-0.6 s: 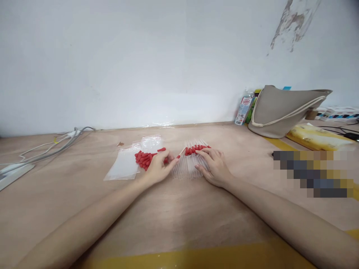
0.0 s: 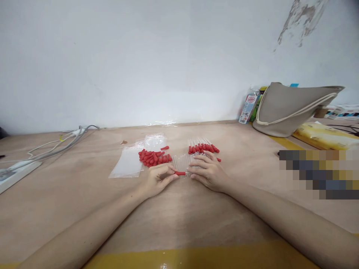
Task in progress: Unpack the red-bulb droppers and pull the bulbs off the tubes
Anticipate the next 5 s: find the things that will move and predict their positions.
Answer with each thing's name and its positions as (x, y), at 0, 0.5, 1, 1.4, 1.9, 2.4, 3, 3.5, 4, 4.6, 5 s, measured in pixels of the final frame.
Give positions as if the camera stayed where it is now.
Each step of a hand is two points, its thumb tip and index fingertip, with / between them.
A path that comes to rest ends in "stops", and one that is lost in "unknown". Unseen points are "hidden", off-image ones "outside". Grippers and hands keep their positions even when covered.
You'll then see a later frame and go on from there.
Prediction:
red rubber bulb: (179, 173) (181, 176) (168, 164) (158, 156) (148, 147) hidden hidden hidden hidden hidden hidden
clear dropper tube: (189, 174) (186, 176) (186, 177) (193, 171) (195, 163) hidden hidden hidden hidden hidden hidden
red rubber bulb: hidden hidden hidden (190, 151) (190, 151) (190, 151) (190, 151) (189, 149) (189, 158) (189, 176) (191, 179)
clear dropper tube: hidden hidden hidden hidden hidden hidden (190, 143) (189, 139) (192, 167) (185, 176) (186, 178)
left hand: (176, 176)/(176, 176) (183, 178)/(186, 175) (183, 179)/(185, 180) (174, 175)/(176, 176) (150, 148)/(148, 143) (162, 156)/(160, 155) (187, 152)/(184, 151) (189, 144)/(186, 149) (197, 175)/(195, 174) (183, 179)/(184, 177) (182, 180)/(182, 182)
right hand: (192, 175)/(188, 171) (189, 177)/(185, 174) (190, 179)/(186, 179) (198, 174)/(194, 171) (197, 162)/(194, 163) (187, 174)/(188, 167) (197, 165)/(197, 161) (204, 158)/(204, 158) (196, 163)/(197, 167) (189, 176)/(189, 175) (194, 178)/(191, 178)

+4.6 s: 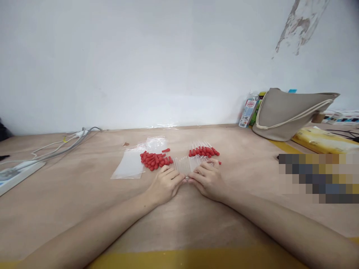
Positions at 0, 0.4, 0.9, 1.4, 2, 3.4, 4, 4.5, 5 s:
red rubber bulb: (190, 178) (191, 181) (222, 153) (223, 157) (218, 159) stops
clear dropper tube: (186, 178) (187, 181) (172, 161) (177, 165) (181, 170) hidden hidden hidden hidden
red rubber bulb: hidden hidden hidden hidden hidden (197, 172) (194, 179) (196, 179) (198, 179)
left hand: (184, 181)/(184, 179) (183, 182)/(182, 184) (167, 168)/(174, 158) (176, 165)/(179, 166) (182, 173)/(183, 167) (184, 174)/(185, 172) (184, 178)/(186, 179) stops
right hand: (190, 179)/(190, 178) (195, 181)/(192, 180) (219, 154)/(217, 153) (220, 158)/(222, 158) (220, 154)/(221, 158) (197, 175)/(195, 169) (196, 180)/(192, 178) (198, 179)/(194, 179) (202, 177)/(195, 181)

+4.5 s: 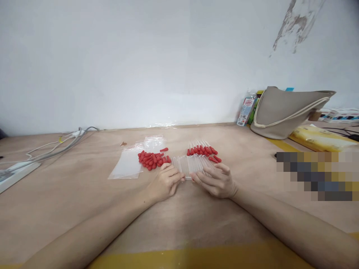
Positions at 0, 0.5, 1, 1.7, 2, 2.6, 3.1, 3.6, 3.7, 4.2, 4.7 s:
red rubber bulb: (194, 179) (197, 178) (218, 157) (220, 156) hidden hidden hidden hidden hidden hidden hidden
clear dropper tube: (187, 178) (188, 178) (178, 160) (177, 167) (179, 169) hidden hidden hidden hidden hidden hidden
red rubber bulb: hidden hidden hidden hidden hidden (213, 151) (207, 144) (191, 170) (193, 171) (191, 177) (193, 177)
clear dropper tube: hidden hidden hidden hidden hidden (208, 144) (199, 136) (182, 171) (184, 172) (185, 177) (186, 177)
left hand: (182, 178)/(185, 179) (183, 178)/(184, 179) (171, 167)/(179, 158) (176, 172)/(180, 167) (179, 176)/(181, 166) (177, 173)/(180, 168) (176, 171)/(181, 161) (181, 173)/(184, 169) (182, 173)/(184, 169) (183, 175)/(181, 176) (183, 178)/(180, 180)
right hand: (197, 178)/(193, 179) (201, 176)/(194, 180) (213, 158)/(212, 156) (214, 155)/(216, 157) (211, 155)/(212, 157) (214, 150)/(215, 153) (211, 148)/(210, 149) (196, 173)/(194, 169) (191, 175)/(190, 167) (190, 175)/(189, 173) (194, 176)/(191, 175)

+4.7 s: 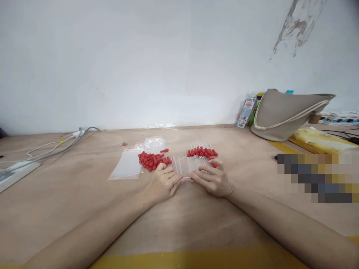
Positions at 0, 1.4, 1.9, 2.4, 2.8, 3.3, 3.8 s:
red rubber bulb: (193, 179) (217, 155) hidden hidden hidden hidden hidden
clear dropper tube: (186, 179) (170, 164) (173, 168) hidden hidden hidden hidden
red rubber bulb: hidden hidden hidden (213, 151) (197, 159) (190, 178) (193, 180)
clear dropper tube: hidden hidden hidden (209, 144) (187, 158) (186, 177) (186, 180)
left hand: (183, 179)/(180, 181) (167, 163)/(170, 165) (175, 170)/(177, 166) (174, 171)/(177, 168) (177, 172)/(184, 161) (185, 178)/(184, 177) (183, 180)/(181, 180)
right hand: (194, 178)/(191, 176) (217, 156)/(217, 156) (218, 150)/(219, 153) (211, 145)/(215, 149) (198, 161)/(195, 161) (191, 179)/(189, 178) (194, 181)/(191, 179)

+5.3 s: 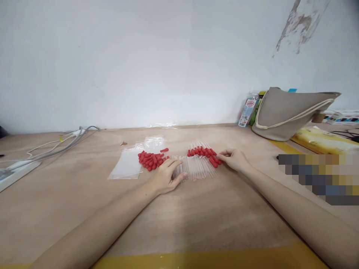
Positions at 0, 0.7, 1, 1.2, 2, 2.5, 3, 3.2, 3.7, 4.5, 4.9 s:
red rubber bulb: hidden hidden (216, 148) (214, 144) (190, 176) (194, 178) (213, 158) (224, 148) (220, 152) hidden hidden
clear dropper tube: hidden hidden (211, 142) (205, 132) (185, 176) (188, 177) (178, 165) (172, 164) (174, 169) hidden hidden
left hand: (184, 174)/(184, 163) (178, 170)/(180, 167) (178, 171)/(181, 168) (178, 172)/(181, 167) (185, 175)/(186, 173) (184, 179)/(186, 179) (172, 168)/(174, 165) (169, 163)/(174, 158) (176, 172)/(177, 166) stops

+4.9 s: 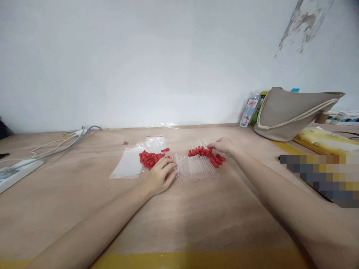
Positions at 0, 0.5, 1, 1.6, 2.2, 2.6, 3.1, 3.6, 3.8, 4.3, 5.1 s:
red rubber bulb: (210, 149) (193, 172) (191, 177) (192, 178) (192, 181) (192, 181) (192, 181) (206, 168) (216, 149) (218, 149) hidden
clear dropper tube: (205, 143) (185, 172) (186, 177) (186, 178) (186, 180) (186, 181) (186, 181) (177, 171) (175, 159) (185, 165) hidden
left hand: (176, 171)/(179, 166) (182, 173)/(185, 170) (187, 177)/(188, 168) (185, 180)/(185, 176) (184, 181)/(185, 179) (185, 183)/(185, 180) (184, 183)/(185, 181) (173, 175)/(177, 173) (169, 164)/(174, 156) (181, 164)/(186, 165) (166, 170)/(169, 170)
right hand: (208, 146)/(211, 150) (192, 173)/(196, 173) (191, 176)/(188, 172) (191, 180)/(189, 176) (193, 183)/(190, 178) (195, 183)/(190, 178) (198, 182)/(191, 179) (208, 170)/(201, 167) (216, 151)/(213, 148) (217, 152)/(220, 151) (209, 152)/(209, 152)

